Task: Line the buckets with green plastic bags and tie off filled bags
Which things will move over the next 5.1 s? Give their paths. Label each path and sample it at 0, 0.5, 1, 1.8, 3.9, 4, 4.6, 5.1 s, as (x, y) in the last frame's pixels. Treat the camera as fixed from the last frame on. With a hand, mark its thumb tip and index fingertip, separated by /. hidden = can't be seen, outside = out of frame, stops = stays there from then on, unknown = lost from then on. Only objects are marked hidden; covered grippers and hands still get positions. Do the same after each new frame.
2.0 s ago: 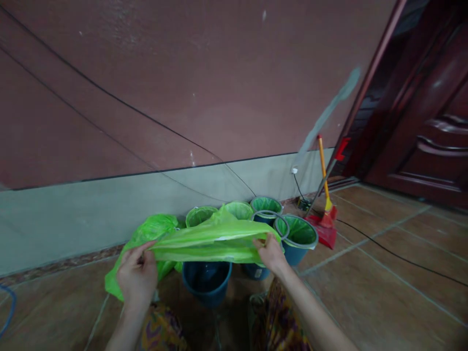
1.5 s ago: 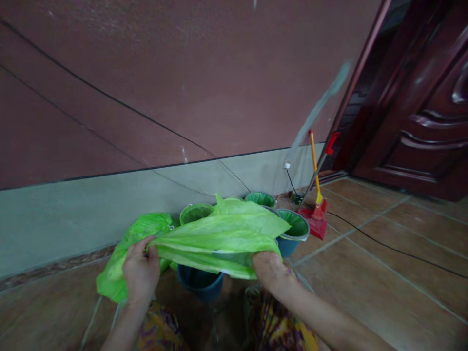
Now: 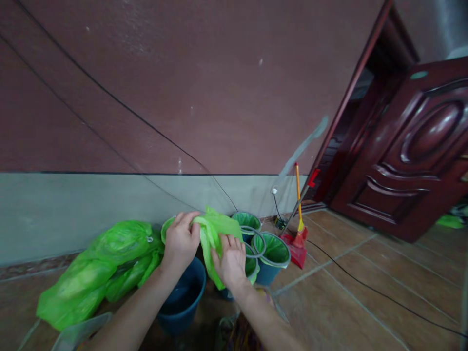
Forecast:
green plastic bag: (216, 242) (210, 272) (209, 264) (212, 262) (205, 238) (203, 248) (196, 265) (203, 252)
left hand: (194, 223)/(201, 216) (206, 224)/(214, 215) (196, 224)/(200, 222) (197, 241)/(199, 238) (131, 275)/(138, 264) (127, 272)/(132, 263) (124, 281)/(127, 265) (110, 229)/(115, 224)
right hand: (215, 248)/(220, 236) (210, 232)/(211, 223) (218, 239)/(215, 230) (235, 211)/(224, 206) (256, 269)/(252, 268) (254, 270)/(252, 269) (258, 266)/(258, 265) (272, 230)/(274, 227)

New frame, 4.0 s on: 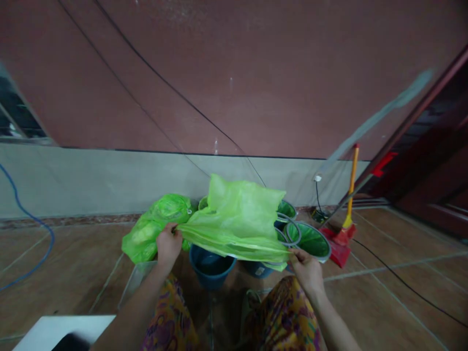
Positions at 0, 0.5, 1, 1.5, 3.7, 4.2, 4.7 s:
green plastic bag: (238, 224) (231, 238) (244, 227) (242, 218) (191, 281) (191, 272) (203, 271)
left hand: (176, 232)/(179, 226) (175, 238)/(176, 226) (166, 194)/(169, 191) (178, 230)/(181, 229) (140, 274)/(141, 262) (133, 258)/(122, 232) unknown
right hand: (290, 255)/(286, 254) (295, 252)/(293, 251) (325, 218)/(327, 215) (301, 254)/(301, 254) (257, 243)/(254, 240) (262, 246)/(257, 228) (272, 243)/(264, 241)

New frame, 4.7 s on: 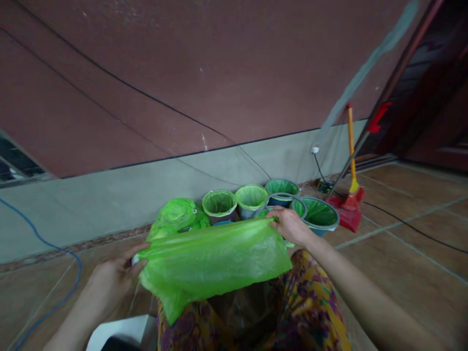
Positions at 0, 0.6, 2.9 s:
green plastic bag: (212, 261) (210, 260) (230, 245)
right hand: (271, 223)/(264, 222) (261, 215)/(261, 214) (243, 249)/(242, 246)

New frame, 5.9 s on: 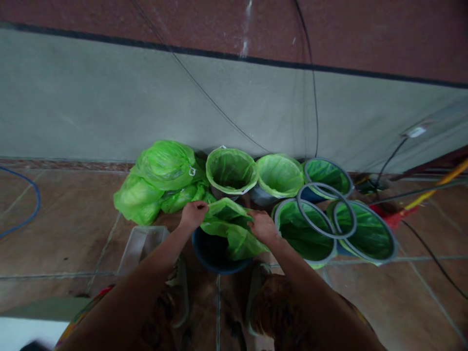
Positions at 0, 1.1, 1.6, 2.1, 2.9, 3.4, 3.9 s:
green plastic bag: (232, 229) (241, 242) (236, 238) (233, 243) (237, 256) (235, 243) (237, 245)
left hand: (206, 208)/(209, 209) (229, 221)/(233, 223) (199, 212)/(200, 213) (199, 208)/(202, 210) (227, 232)/(225, 220) (202, 217)/(206, 215) (213, 221)/(215, 221)
right hand: (250, 223)/(248, 216) (240, 218)/(233, 215) (250, 208)/(249, 211) (261, 221)/(259, 215) (247, 219)/(242, 215) (250, 226)/(250, 213) (242, 217)/(242, 220)

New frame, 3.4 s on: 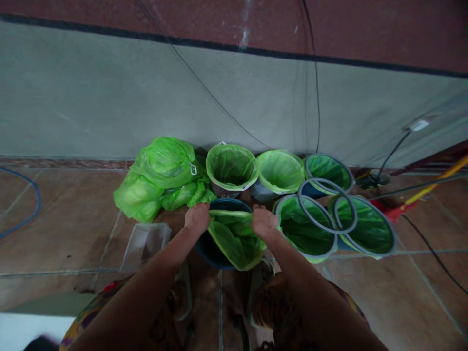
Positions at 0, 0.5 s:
left hand: (204, 214)/(207, 212) (215, 218)/(216, 218)
right hand: (252, 223)/(251, 209) (243, 214)/(243, 217)

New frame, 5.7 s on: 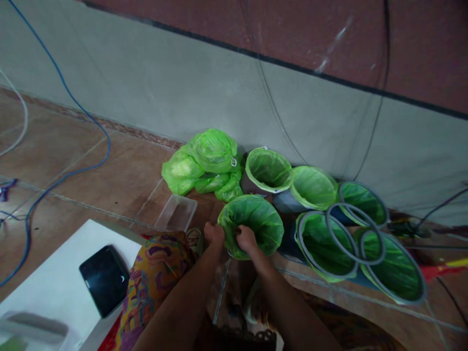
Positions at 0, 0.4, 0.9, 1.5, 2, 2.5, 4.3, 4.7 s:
green plastic bag: (252, 225) (251, 223) (250, 224) (251, 223) (251, 221) (251, 220) (245, 217) (245, 218)
right hand: (239, 233)/(235, 232) (257, 253)/(251, 249) (259, 255)/(255, 256) (264, 246)/(260, 243) (248, 255)/(243, 253) (247, 254)/(242, 251) (273, 231)/(266, 223) (270, 234)/(262, 225)

